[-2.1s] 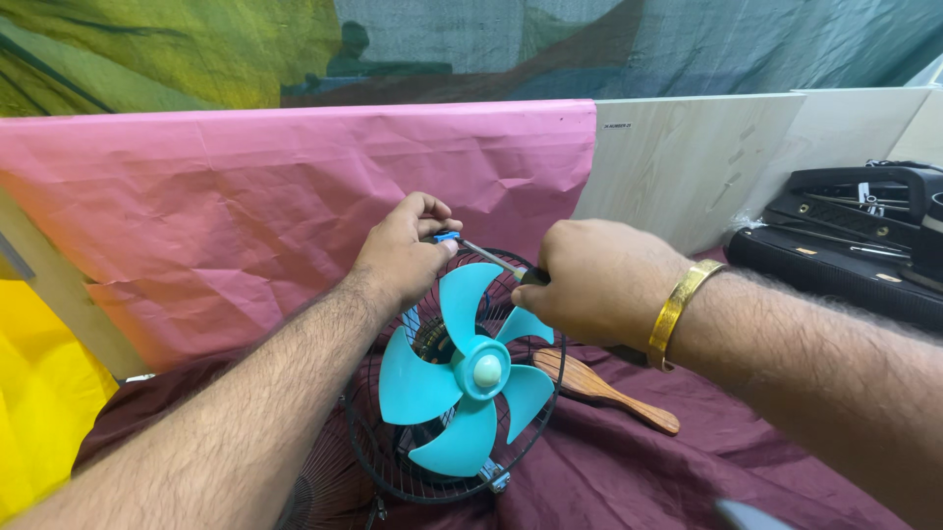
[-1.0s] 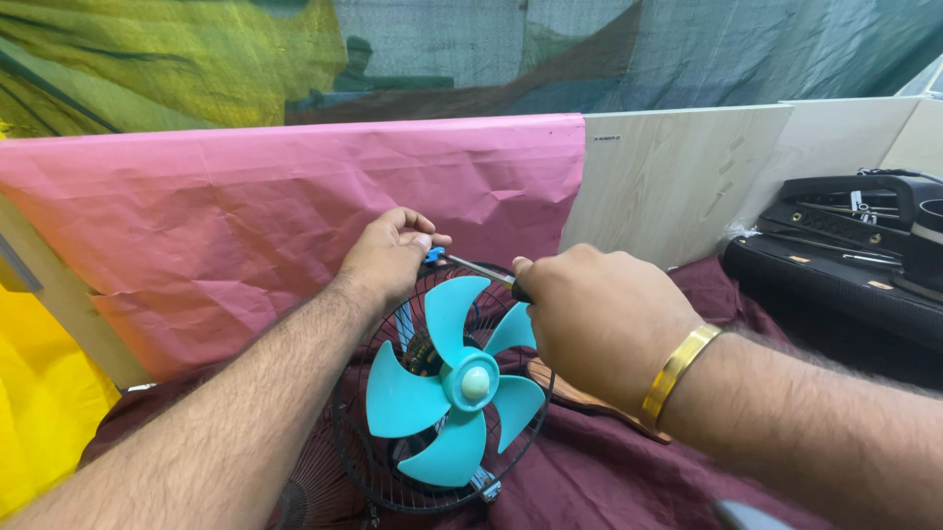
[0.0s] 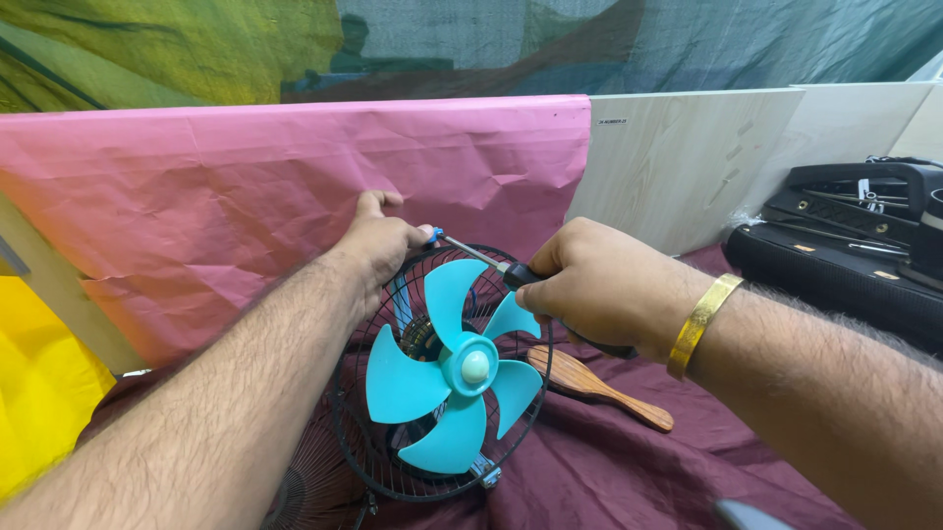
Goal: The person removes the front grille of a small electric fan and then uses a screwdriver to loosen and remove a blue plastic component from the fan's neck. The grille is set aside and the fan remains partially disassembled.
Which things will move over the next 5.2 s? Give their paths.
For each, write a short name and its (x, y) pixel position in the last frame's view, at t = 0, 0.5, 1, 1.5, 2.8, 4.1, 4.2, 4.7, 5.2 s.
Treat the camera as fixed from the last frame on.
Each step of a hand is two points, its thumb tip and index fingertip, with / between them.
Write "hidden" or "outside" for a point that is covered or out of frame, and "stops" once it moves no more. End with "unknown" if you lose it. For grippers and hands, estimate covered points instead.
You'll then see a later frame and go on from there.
black-handled screwdriver: (528, 280) (512, 308) (532, 268) (533, 279) (528, 298) (504, 265) (489, 260) (509, 277) (517, 262)
left hand: (429, 237)/(405, 204) (431, 225)/(404, 201) (435, 229)/(447, 221) (434, 227)/(448, 228) (436, 237)/(450, 231) (431, 233)/(452, 230) (431, 234)/(453, 231) (463, 235)/(468, 238) (462, 251)/(475, 239)
right hand: (514, 297)/(543, 322) (521, 326)/(501, 316) (528, 298)/(515, 291) (532, 310)/(520, 289) (525, 301)/(520, 310) (547, 300)/(543, 292) (540, 304)/(552, 305) (530, 302)/(503, 264) (537, 274)/(523, 232)

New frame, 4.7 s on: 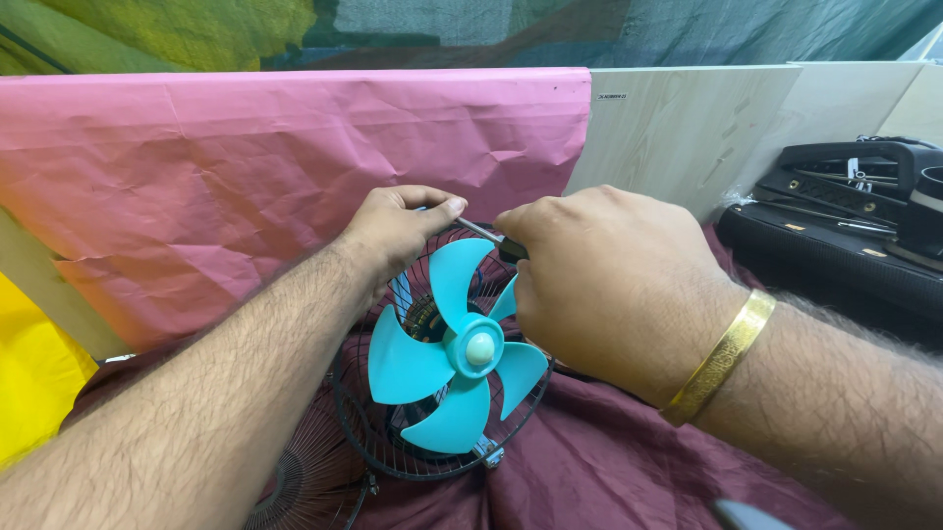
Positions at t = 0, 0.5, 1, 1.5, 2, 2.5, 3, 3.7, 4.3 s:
black-handled screwdriver: (513, 249) (521, 233) (559, 241) (561, 223) (528, 255) (535, 282) (530, 270) (525, 293) (519, 282)
left hand: (462, 207)/(466, 209) (460, 223)/(473, 211) (461, 226)/(465, 195) (432, 193)/(446, 202) (431, 197)/(451, 204) (429, 199)/(452, 205) (428, 209)/(452, 209) stops
right hand: (535, 274)/(506, 235) (543, 245)/(526, 201) (584, 214)/(576, 251) (570, 196)/(580, 231) (530, 279)/(530, 278) (536, 263)/(512, 304) (522, 281)/(551, 319) (527, 284)/(519, 319) (528, 317)/(551, 305)

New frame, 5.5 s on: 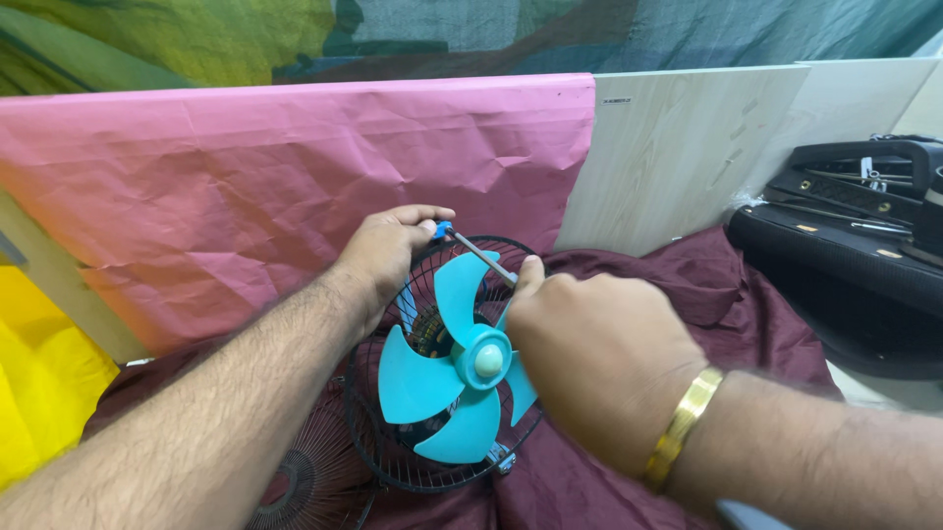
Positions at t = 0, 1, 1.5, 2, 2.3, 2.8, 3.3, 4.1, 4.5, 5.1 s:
black-handled screwdriver: (510, 277) (508, 202) (534, 215) (517, 208) (520, 208) (506, 209) (494, 206) (485, 208) (479, 211) (493, 222)
small electric fan with turquoise blades: (460, 362) (474, 364) (477, 361) (479, 359) (479, 359) (480, 363) (480, 366) (478, 370) (475, 374) (468, 365)
left hand: (430, 227)/(454, 219) (456, 220)/(451, 204) (479, 233)/(473, 218) (474, 234)/(435, 219) (472, 240)/(433, 217) (469, 233)/(461, 225) (466, 228)/(454, 219) (470, 221)/(442, 222) (463, 221)/(435, 224) (465, 243)/(460, 219)
right hand: (546, 345)/(546, 311) (476, 241)/(481, 243) (505, 241)/(505, 253) (504, 252)/(509, 253) (484, 248)/(496, 244) (481, 266)/(499, 253) (478, 255)/(512, 249) (471, 259)/(499, 257) (466, 258)/(495, 258) (480, 251)/(483, 247)

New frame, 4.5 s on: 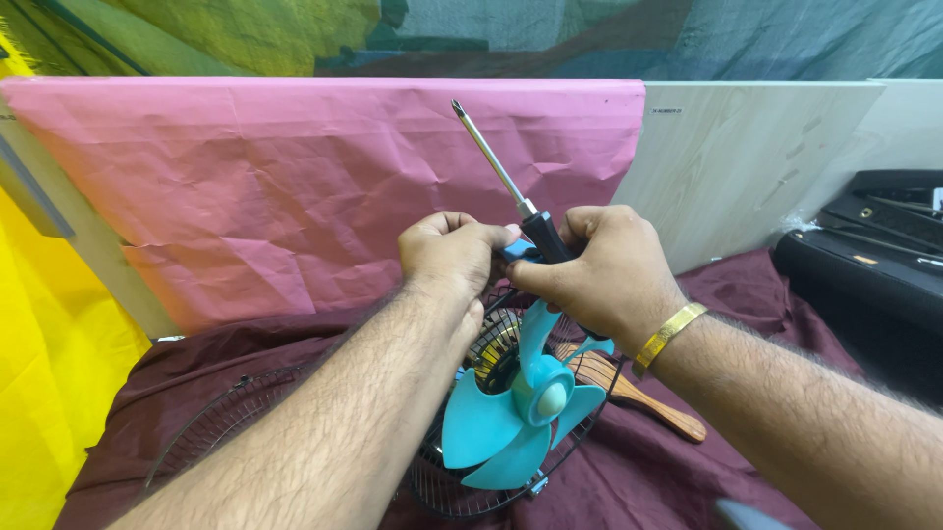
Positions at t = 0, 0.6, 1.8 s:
black-handled screwdriver: (536, 224) (550, 237) (611, 318)
small electric fan with turquoise blades: (516, 395) (509, 384) (507, 376)
left hand: (513, 231)/(485, 232) (515, 255)/(511, 229) (506, 256)/(512, 237)
right hand: (518, 273)/(547, 274) (534, 267)/(535, 261) (612, 336)/(591, 340)

